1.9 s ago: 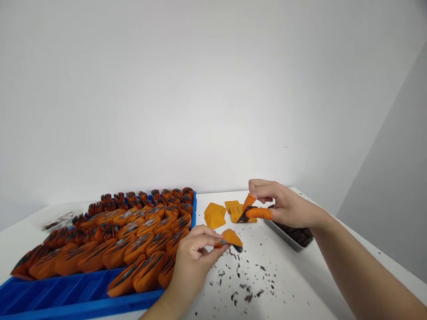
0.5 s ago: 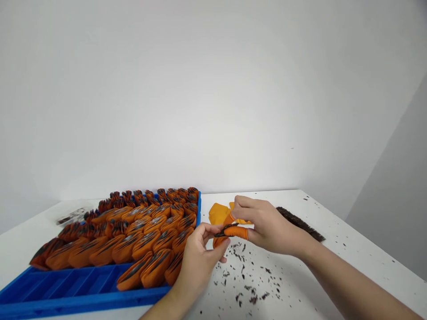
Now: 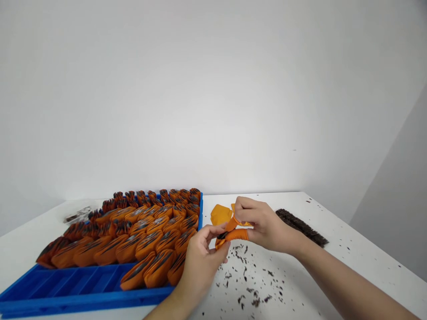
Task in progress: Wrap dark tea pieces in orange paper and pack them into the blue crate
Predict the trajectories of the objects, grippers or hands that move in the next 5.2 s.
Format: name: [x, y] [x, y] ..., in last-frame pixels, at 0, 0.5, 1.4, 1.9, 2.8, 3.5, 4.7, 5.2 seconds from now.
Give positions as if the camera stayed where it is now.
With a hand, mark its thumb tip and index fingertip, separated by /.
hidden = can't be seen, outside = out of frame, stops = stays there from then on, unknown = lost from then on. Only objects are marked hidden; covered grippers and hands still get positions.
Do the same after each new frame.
orange paper pouch: [222, 240] [219, 236] [220, 239] [219, 238] [186, 242] [137, 266] [135, 278] [139, 277]
dark tea piece: [222, 236] [218, 230] [219, 227] [217, 228] hidden hidden hidden hidden
left hand: [232, 240]/[227, 231] [232, 236]/[228, 228] [226, 238]/[224, 227] [220, 240]/[221, 228] [252, 288]/[251, 264] [252, 312]/[254, 312] unknown
right hand: [229, 233]/[236, 231] [229, 228]/[231, 229] [229, 228]/[235, 228] [228, 238]/[227, 232] [193, 234]/[206, 236] [149, 251]/[140, 262] [139, 263]/[139, 273] [141, 263]/[138, 275]

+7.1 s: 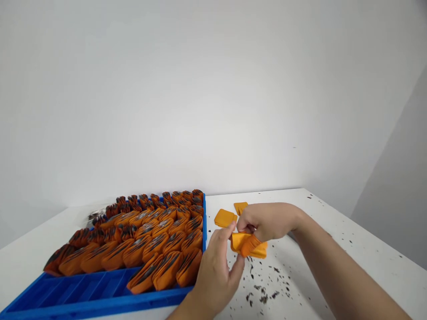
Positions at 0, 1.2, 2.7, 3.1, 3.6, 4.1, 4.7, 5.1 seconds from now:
orange paper pouch: [247, 244] [239, 238] [238, 244] [238, 247] [237, 248] [236, 247] [231, 241] [229, 242]
dark tea piece: hidden hidden hidden hidden hidden [283, 217] [268, 204] [235, 227]
left hand: [234, 251]/[235, 225] [236, 240]/[231, 248] [239, 244]/[230, 255] [241, 244]/[235, 253] [240, 245]/[236, 252] [240, 243]/[234, 250] [238, 238]/[221, 233] [241, 241]/[221, 231]
right hand: [246, 257]/[260, 232] [254, 235]/[251, 228] [287, 220]/[280, 209] [286, 220]/[278, 208] [280, 216]/[283, 211] [288, 222]/[282, 216] [271, 203]/[273, 203] [245, 225]/[257, 222]

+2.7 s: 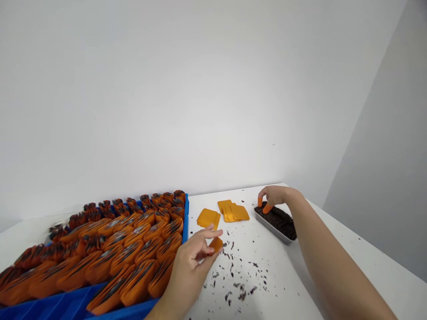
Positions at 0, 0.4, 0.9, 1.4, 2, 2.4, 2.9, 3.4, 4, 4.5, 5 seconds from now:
orange paper pouch: [215, 245] [215, 249] [214, 250] [212, 249] [208, 244] [205, 244] [206, 247] [204, 248] [202, 251] [204, 254] [150, 266]
dark tea piece: hidden hidden hidden [263, 213] [248, 202] [208, 230] [203, 240] [204, 241] hidden hidden hidden
left hand: [216, 245]/[207, 258] [218, 246]/[213, 255] [218, 246]/[213, 254] [218, 244]/[212, 252] [216, 239]/[199, 235] [218, 243]/[198, 234] [216, 243]/[202, 235] [213, 244]/[201, 234] [211, 243]/[203, 241] [216, 248]/[208, 252] [244, 293]/[238, 269]
right hand: [266, 216]/[261, 206] [265, 215]/[259, 205] [260, 212]/[263, 207] [267, 218]/[262, 212] [250, 201]/[252, 200] [217, 227]/[231, 222] [208, 238]/[208, 231] [213, 241]/[209, 238] [219, 256]/[210, 256] [214, 249]/[214, 245] [170, 242]/[174, 253]

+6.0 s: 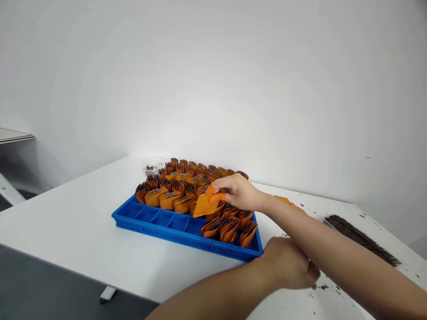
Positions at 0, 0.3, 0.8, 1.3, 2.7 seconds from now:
orange paper pouch: [206, 204] [210, 217] [206, 222] [206, 227] [216, 221]
left hand: [320, 268]/[327, 245] [319, 270]/[326, 246] [321, 265]/[324, 241] [323, 260]/[327, 239] [323, 265]/[316, 262]
right hand: [210, 199]/[210, 199] [215, 208]/[215, 213] [213, 212]/[211, 220] [210, 218]/[211, 227] [256, 194]/[250, 197]

